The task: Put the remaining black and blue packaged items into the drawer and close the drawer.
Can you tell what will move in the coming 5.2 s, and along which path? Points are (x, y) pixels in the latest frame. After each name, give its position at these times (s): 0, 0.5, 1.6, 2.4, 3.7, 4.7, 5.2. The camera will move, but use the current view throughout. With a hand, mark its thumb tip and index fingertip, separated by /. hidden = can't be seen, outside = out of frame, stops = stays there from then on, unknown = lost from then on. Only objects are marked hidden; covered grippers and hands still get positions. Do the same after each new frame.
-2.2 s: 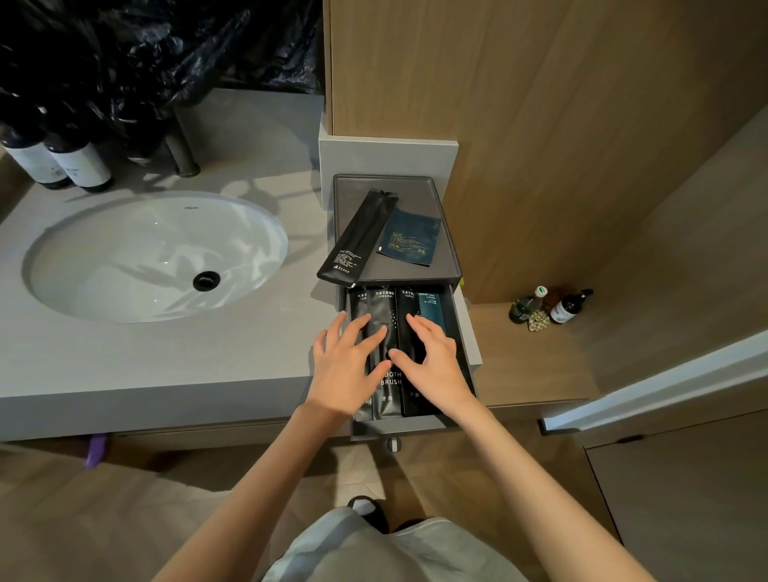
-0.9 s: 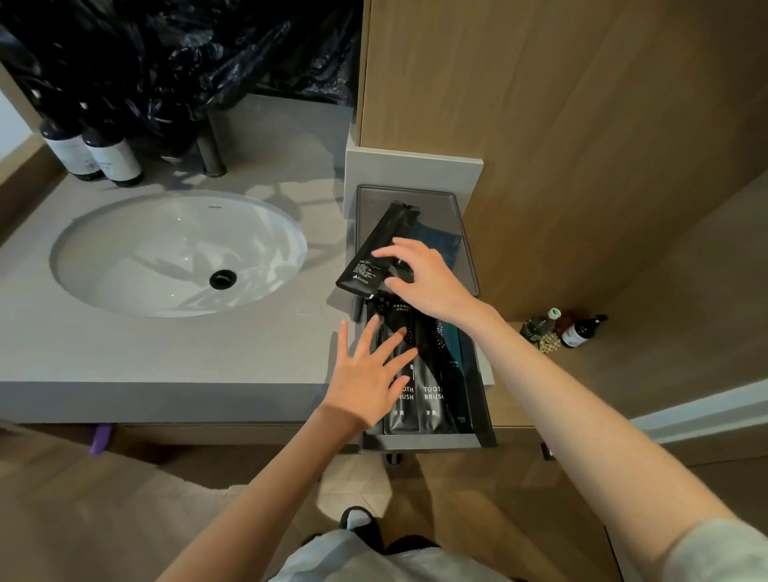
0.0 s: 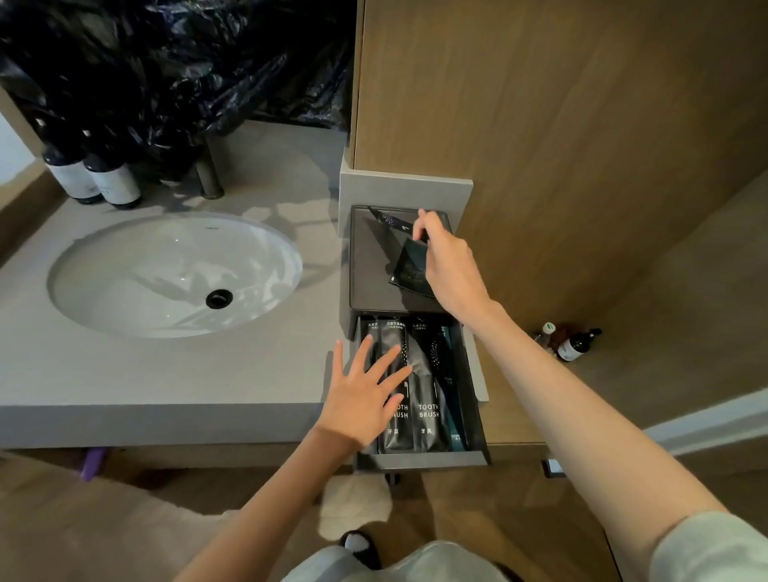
black toothbrush packet: (402, 226) (461, 274) (455, 383) (458, 369) (439, 378) (446, 400) (446, 400)
left hand: (405, 389)/(413, 357) (414, 341)/(404, 300) (407, 340)/(405, 311) (429, 421)/(430, 382) (417, 427)/(419, 367) (393, 427)/(398, 350) (382, 292)/(379, 269)
right hand: (435, 254)/(418, 238) (496, 310)/(521, 299) (466, 407)/(471, 369) (471, 387)/(471, 358) (435, 407)/(433, 368) (426, 407)/(419, 367) (437, 284)/(443, 264)

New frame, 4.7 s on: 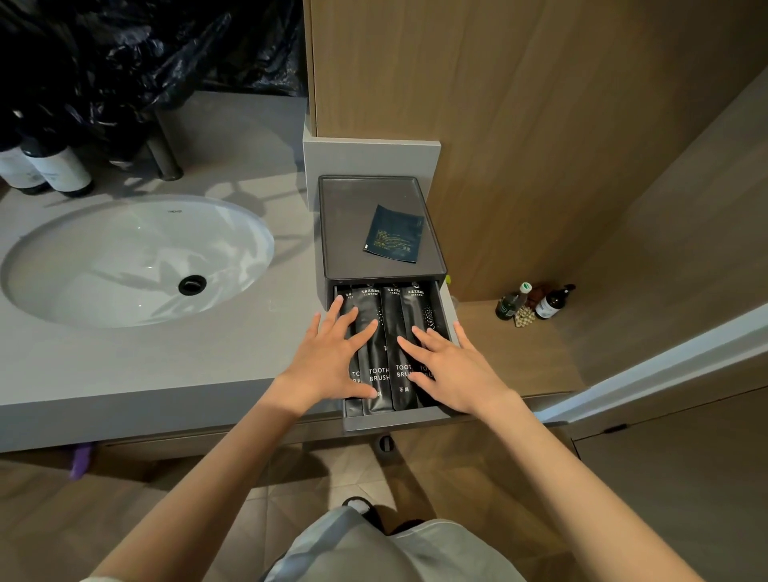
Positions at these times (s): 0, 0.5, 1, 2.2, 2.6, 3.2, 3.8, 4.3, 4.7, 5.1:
blue sachet: (394, 234) (395, 233) (389, 230) (407, 324) (437, 369) (421, 343) (424, 312) stops
left hand: (378, 389)/(378, 316) (357, 260)/(352, 237) (384, 248)/(371, 214) (344, 288)/(328, 256) (411, 350)/(414, 344) (400, 344)/(390, 342) (401, 320)/(390, 311) (408, 341)/(405, 296) (409, 332)/(411, 309) (407, 342)/(397, 312)
right hand: (408, 368)/(399, 330) (411, 247)/(416, 227) (397, 250)/(414, 218) (439, 314)/(438, 297) (430, 323)/(430, 306) (446, 312)/(449, 297) (449, 338)/(449, 319) (448, 346)/(447, 317) (447, 347)/(446, 318) (446, 359)/(442, 327)

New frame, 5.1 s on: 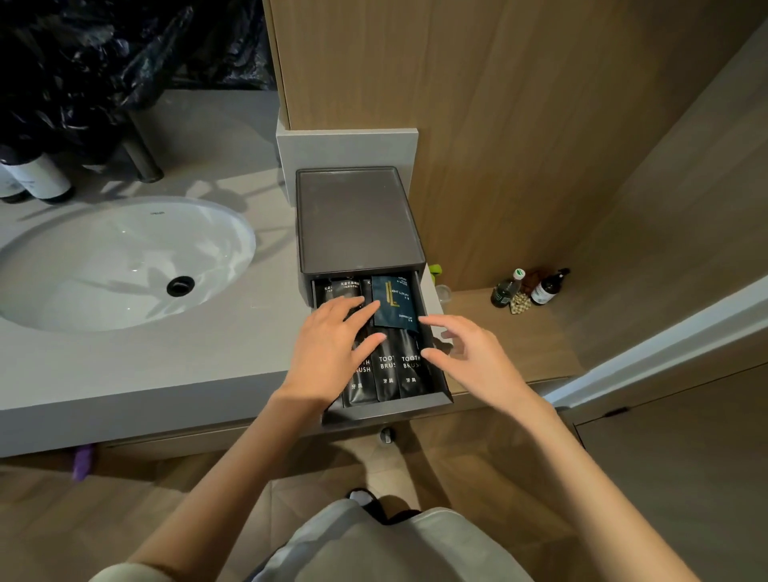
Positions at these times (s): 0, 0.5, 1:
gray organizer drawer: (377, 347) (374, 345) (370, 313)
left hand: (382, 333)/(373, 304) (354, 435)/(358, 407) (349, 353)/(356, 332)
right hand: (423, 349)/(418, 317) (414, 412)/(405, 387) (411, 356)/(398, 335)

